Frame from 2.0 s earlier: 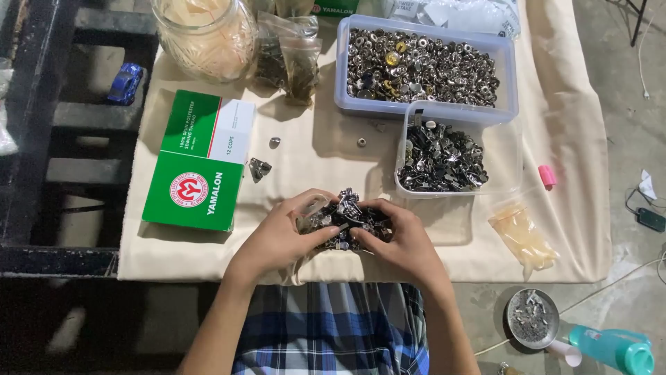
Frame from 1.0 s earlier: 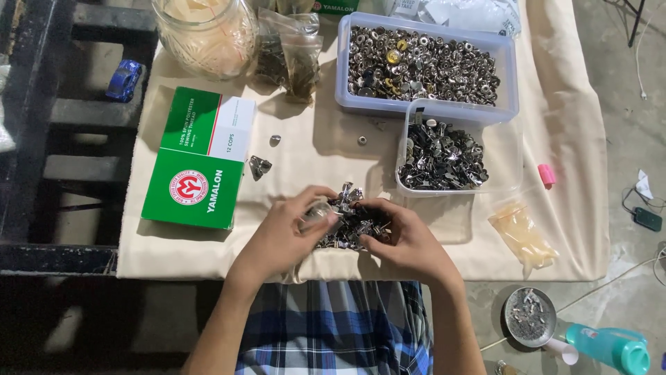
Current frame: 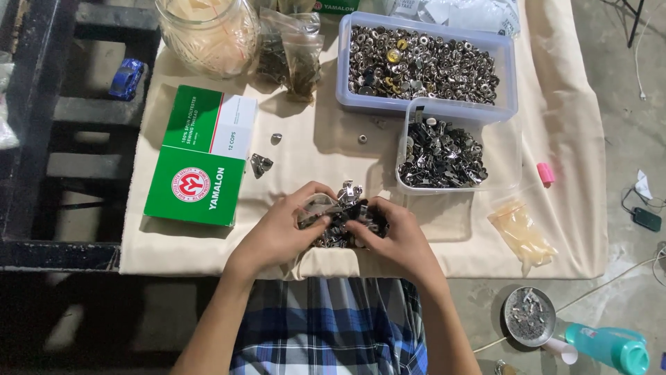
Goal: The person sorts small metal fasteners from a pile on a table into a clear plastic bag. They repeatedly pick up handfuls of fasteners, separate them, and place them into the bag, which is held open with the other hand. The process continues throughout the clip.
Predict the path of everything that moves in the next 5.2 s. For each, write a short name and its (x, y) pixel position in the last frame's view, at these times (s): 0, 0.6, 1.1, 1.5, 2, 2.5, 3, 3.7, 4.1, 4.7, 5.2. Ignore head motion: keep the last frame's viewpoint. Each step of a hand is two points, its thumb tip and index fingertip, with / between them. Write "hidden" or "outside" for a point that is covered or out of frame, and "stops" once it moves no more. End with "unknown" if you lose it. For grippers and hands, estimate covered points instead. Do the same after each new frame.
small clear plastic bag: (315, 209) (313, 209) (308, 212) (308, 215) (328, 224) (330, 230) (314, 215) (303, 213) (294, 212) (309, 206) (308, 205)
left hand: (329, 225)/(342, 199) (332, 221)/(343, 202) (331, 210)/(337, 202) (334, 216)/(331, 210) (345, 218)/(342, 216) (346, 232)/(339, 215) (340, 208)/(326, 207) (327, 204)/(324, 209) (303, 191)/(298, 211) (339, 199)/(346, 198) (326, 212)/(337, 198)
right hand: (346, 228)/(355, 218) (352, 223)/(354, 211) (388, 206)/(368, 210) (364, 208)/(353, 211) (354, 227)/(352, 228) (349, 238)/(348, 250) (374, 217)/(366, 197) (365, 222)/(348, 215) (390, 219)/(386, 215) (337, 241)/(359, 205) (362, 220)/(353, 203)

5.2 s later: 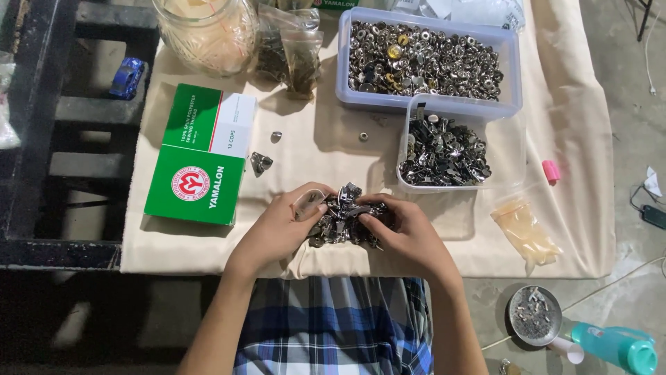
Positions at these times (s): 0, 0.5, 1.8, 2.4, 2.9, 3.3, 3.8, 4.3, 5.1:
small clear plastic bag: (308, 204) (315, 209) (309, 205) (306, 204) (321, 223) (321, 216) (300, 208) (327, 224) (314, 213)
left hand: (326, 211)/(337, 196) (342, 233)/(340, 199) (325, 216)/(341, 201) (322, 209)/(339, 200) (348, 236)/(353, 209) (342, 218)/(348, 207) (333, 202)/(333, 201) (342, 220)/(332, 220) (338, 208)/(321, 215)
right hand: (363, 219)/(354, 201) (340, 233)/(355, 203) (364, 221)/(353, 205) (368, 228)/(361, 203) (361, 229)/(365, 192) (349, 241)/(354, 224) (348, 237)/(350, 227) (351, 228)/(345, 218) (380, 217)/(364, 197)

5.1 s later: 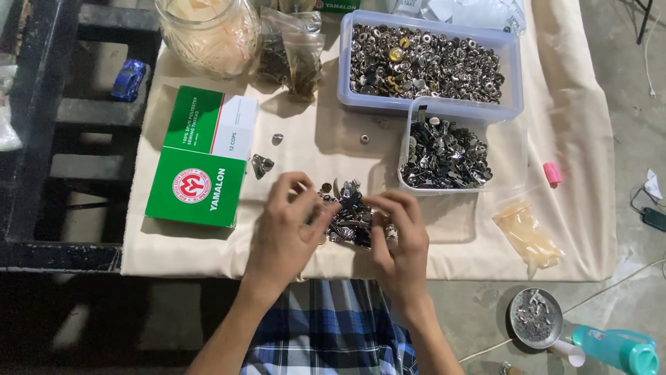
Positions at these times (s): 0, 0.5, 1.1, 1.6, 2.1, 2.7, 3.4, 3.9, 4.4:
small clear plastic bag: (314, 215) (306, 216) (305, 212) (315, 210) (309, 210) (314, 214) (310, 216) (310, 213) (300, 203)
pile of dark metal fasteners: (351, 216) (340, 224) (341, 225) (349, 220) (346, 222) (347, 222) (346, 222) (348, 221) (342, 221)
left hand: (338, 209)/(322, 216) (332, 203)/(324, 209) (322, 192)/(322, 216) (345, 218)/(343, 198) (325, 220)/(340, 202) (320, 230)/(337, 208) (324, 228)/(336, 207) (335, 239)/(339, 208) (315, 209)/(324, 191)
right hand: (380, 218)/(365, 198) (371, 231)/(342, 221) (362, 206)/(361, 206) (345, 235)/(356, 204) (371, 231)/(358, 201) (357, 224)/(354, 202) (360, 228)/(352, 208) (355, 228)/(350, 207) (368, 222)/(355, 213)

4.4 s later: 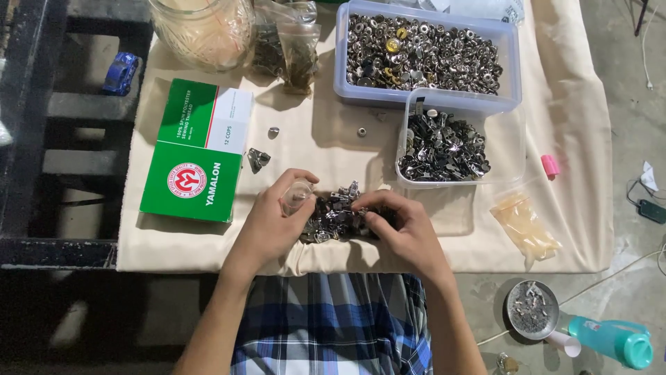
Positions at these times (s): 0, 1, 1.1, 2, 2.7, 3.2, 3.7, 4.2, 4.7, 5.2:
small clear plastic bag: (297, 197) (286, 197) (286, 194) (303, 202) (303, 204) (304, 203) (305, 200) (303, 200) (313, 209) (317, 215)
pile of dark metal fasteners: (339, 215) (342, 214) (341, 214) (341, 214) (340, 214) (341, 212) (341, 215) (340, 214) (339, 203) (344, 192)
left hand: (312, 203)/(321, 185) (288, 197)/(294, 190) (292, 204)/(308, 191) (322, 217)/(336, 191) (323, 222)/(337, 199) (338, 231)/(338, 199) (312, 213)/(333, 194) (319, 210)/(331, 194) (323, 205)/(324, 185) (330, 219)/(327, 192)
right hand: (366, 215)/(353, 206) (392, 219)/(390, 212) (381, 209)/(379, 205) (356, 213)/(354, 201) (354, 217)/(350, 206) (347, 237)/(352, 209) (364, 218)/(350, 204) (367, 215)/(348, 204) (361, 214)/(350, 204) (357, 192)/(342, 171)

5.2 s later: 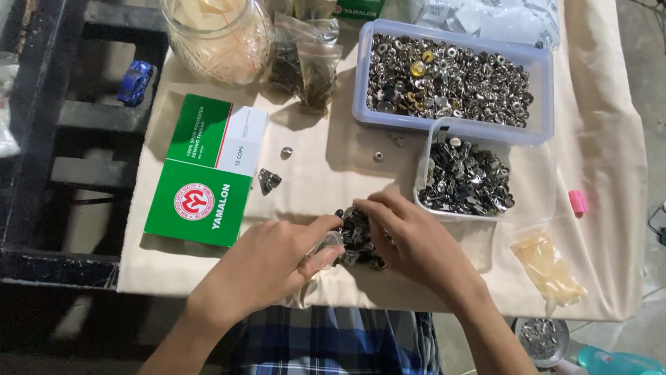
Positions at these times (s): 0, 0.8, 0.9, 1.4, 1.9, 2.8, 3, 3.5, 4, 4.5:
small clear plastic bag: (326, 248) (338, 123) (336, 118) (358, 154) (372, 136) (371, 156) (374, 152) (374, 149) (364, 144) (350, 121)
pile of dark metal fasteners: (358, 239) (338, 243) stops
small clear tub of dark fasteners: (482, 174) (482, 174) (482, 174) (482, 174) (482, 174) (482, 174) (484, 175) (484, 175) (437, 176) (437, 177)
left hand: (339, 255)/(337, 222) (378, 116)/(369, 130) (369, 106)/(364, 121) (342, 116)/(352, 153) (388, 148)/(369, 136) (390, 159)/(368, 159) (389, 155)/(370, 155) (386, 152)/(374, 152) (386, 140)/(355, 148) (365, 112)/(354, 132)
right hand: (370, 225)/(355, 201) (365, 206)/(345, 180) (365, 194)/(354, 165) (361, 191)/(380, 159) (398, 143)/(405, 116) (400, 226)/(403, 211) (393, 211)/(412, 194) (401, 184)/(417, 187) (362, 191)/(367, 192) (426, 178)/(424, 160)

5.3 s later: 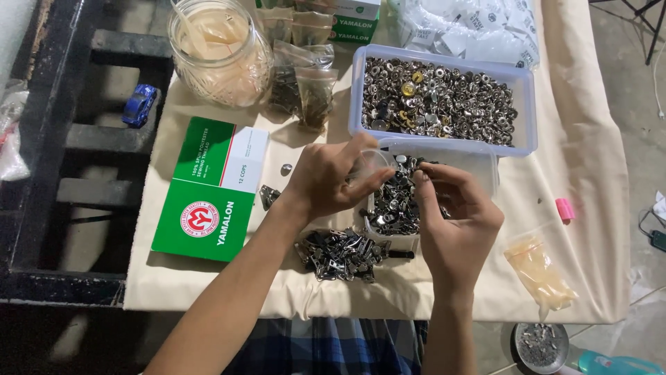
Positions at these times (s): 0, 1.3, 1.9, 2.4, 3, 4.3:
small clear plastic bag: (367, 169) (357, 150) (372, 163) (330, 133) (334, 136) (363, 144)
left hand: (391, 171)/(375, 152) (376, 157)/(358, 148) (388, 176)/(372, 153) (349, 122)/(345, 125) (350, 137)/(347, 129) (364, 154)/(369, 134)
right hand: (419, 176)/(423, 167) (402, 193)/(410, 182) (380, 166)/(382, 160) (417, 193)/(429, 171) (410, 194)/(411, 188) (404, 182)/(413, 163)

